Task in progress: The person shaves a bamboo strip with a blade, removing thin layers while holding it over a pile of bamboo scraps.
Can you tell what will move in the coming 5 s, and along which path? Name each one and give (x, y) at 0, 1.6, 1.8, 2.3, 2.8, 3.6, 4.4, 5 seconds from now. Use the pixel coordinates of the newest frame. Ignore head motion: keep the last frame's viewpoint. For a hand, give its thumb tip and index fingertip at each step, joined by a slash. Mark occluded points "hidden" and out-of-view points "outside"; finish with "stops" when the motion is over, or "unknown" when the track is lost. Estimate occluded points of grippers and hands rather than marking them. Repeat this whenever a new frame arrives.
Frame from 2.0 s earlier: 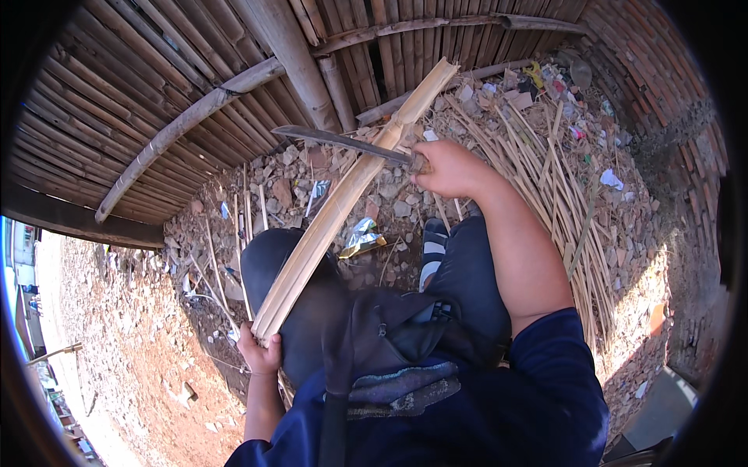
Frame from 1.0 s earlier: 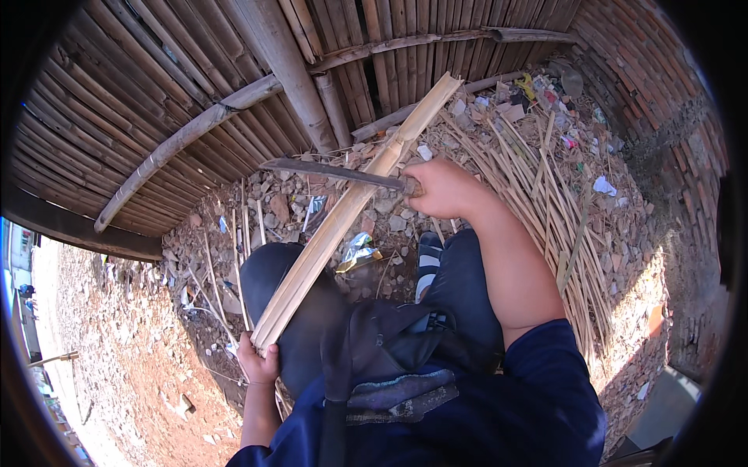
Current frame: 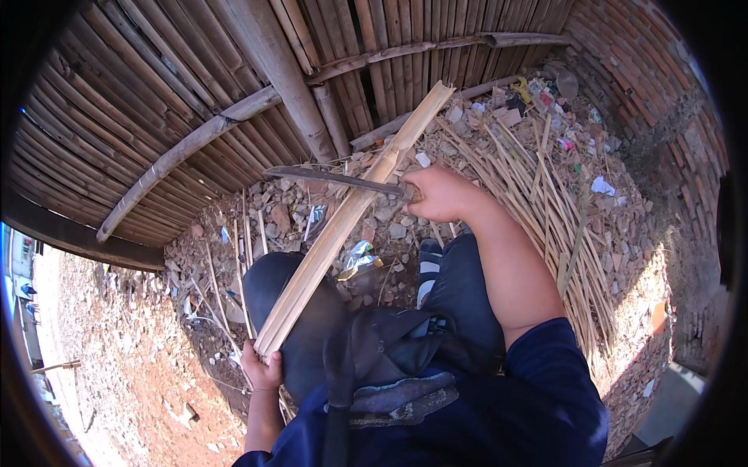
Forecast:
machete with wooden handle: (346, 180) (346, 180) (345, 182) (347, 182) (344, 185) (349, 182) (372, 148) (352, 174)
right hand: (411, 208)/(405, 185) (408, 212)/(407, 188) (410, 211)/(407, 190) (412, 211)/(407, 190) (411, 213)/(409, 187) (418, 208)/(416, 185) (425, 187)/(426, 169) (417, 205)/(415, 181)

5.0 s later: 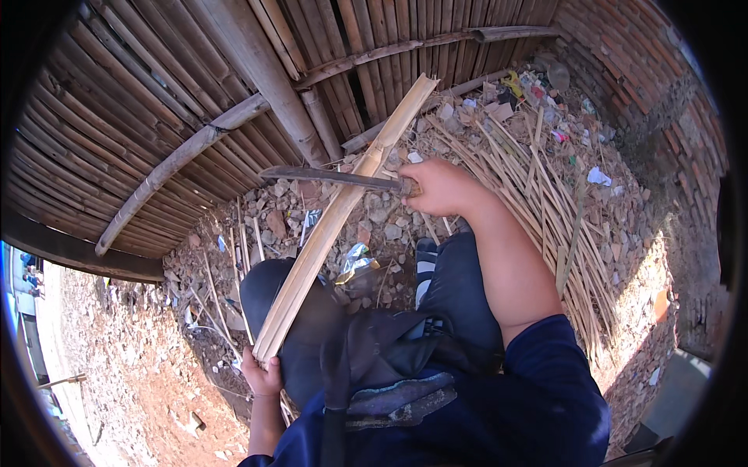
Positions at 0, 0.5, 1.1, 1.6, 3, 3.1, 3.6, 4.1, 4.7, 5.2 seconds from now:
machete with wooden handle: (342, 177) (343, 170) (341, 181) (340, 179) (343, 174) (356, 151) (338, 182) (344, 173) stops
right hand: (409, 205)/(406, 181) (412, 196)/(407, 174) (411, 202)/(409, 179) (409, 205)/(407, 182) (407, 202)/(402, 178) (414, 186)/(411, 162) (405, 205)/(399, 184) stops

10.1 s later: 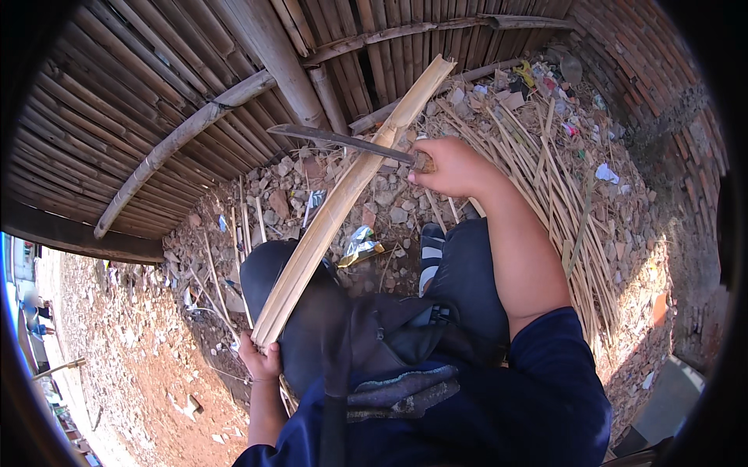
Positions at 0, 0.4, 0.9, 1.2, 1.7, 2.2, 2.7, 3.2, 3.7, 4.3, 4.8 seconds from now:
long split bamboo strip: (337, 204) (337, 204) (341, 205) (340, 201) (338, 199) (336, 198) (338, 202) (330, 190) (333, 194) (339, 200) (340, 203)
machete with wooden handle: (352, 141) (350, 144) (374, 119) (342, 171) (337, 178) (338, 176) (345, 165) (348, 148) (357, 133) (375, 121) (375, 123)
left hand: (277, 344)/(259, 334) (277, 344)/(259, 334) (276, 343)/(259, 333) (274, 344)/(258, 333) (274, 342)/(258, 331) (272, 344)/(257, 331) (256, 343)/(254, 334) (243, 339)/(254, 345) (245, 339)/(255, 347) (253, 339)/(258, 338) (255, 338)/(261, 330)
right hand: (414, 180)/(415, 157) (416, 180)/(415, 156) (424, 166)/(425, 143) (415, 191)/(411, 165) (413, 194)/(410, 171) (414, 194)/(410, 170) (418, 187)/(414, 162) (421, 183)/(417, 161) (420, 179)/(414, 153) (427, 170)/(425, 145) (428, 170)/(426, 146)

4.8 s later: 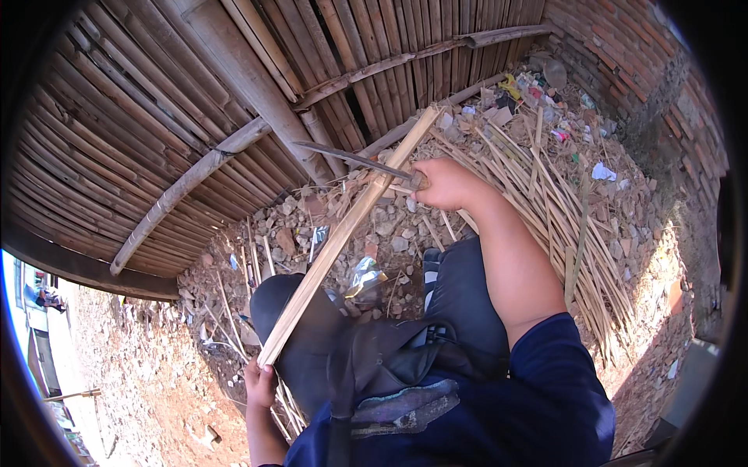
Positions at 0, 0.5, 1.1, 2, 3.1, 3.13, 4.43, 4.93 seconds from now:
long split bamboo strip: (339, 237) (338, 237) (338, 237) (336, 236) (326, 233) stops
machete with wooden handle: (361, 160) (362, 149) (369, 143) (344, 180) (328, 209) (329, 212) (343, 177) (326, 209)
right hand: (414, 198)/(411, 176) (415, 195)/(411, 170) (418, 190)/(417, 165) (406, 210)/(403, 192) (398, 225)/(394, 202) (398, 230)/(393, 207) (403, 208)/(399, 185) (394, 226)/(391, 205)

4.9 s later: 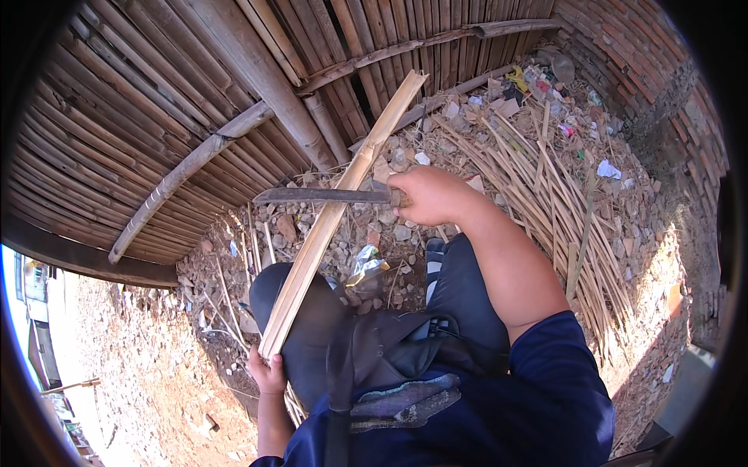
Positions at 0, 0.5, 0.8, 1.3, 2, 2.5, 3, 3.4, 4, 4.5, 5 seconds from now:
machete with wooden handle: (331, 195) (349, 173) (357, 170) (354, 171) (337, 197) (338, 173) (341, 167) (322, 216) (331, 191) (324, 212) (325, 196)
right hand: (400, 215)/(398, 192) (416, 200)/(411, 176) (422, 200)/(416, 176) (419, 196)/(420, 176) (405, 212)/(401, 192) (400, 203)/(401, 185) (406, 196)/(401, 176) (391, 224)/(387, 204) (402, 218)/(392, 196) (394, 227)/(388, 207) (392, 214)/(391, 191)

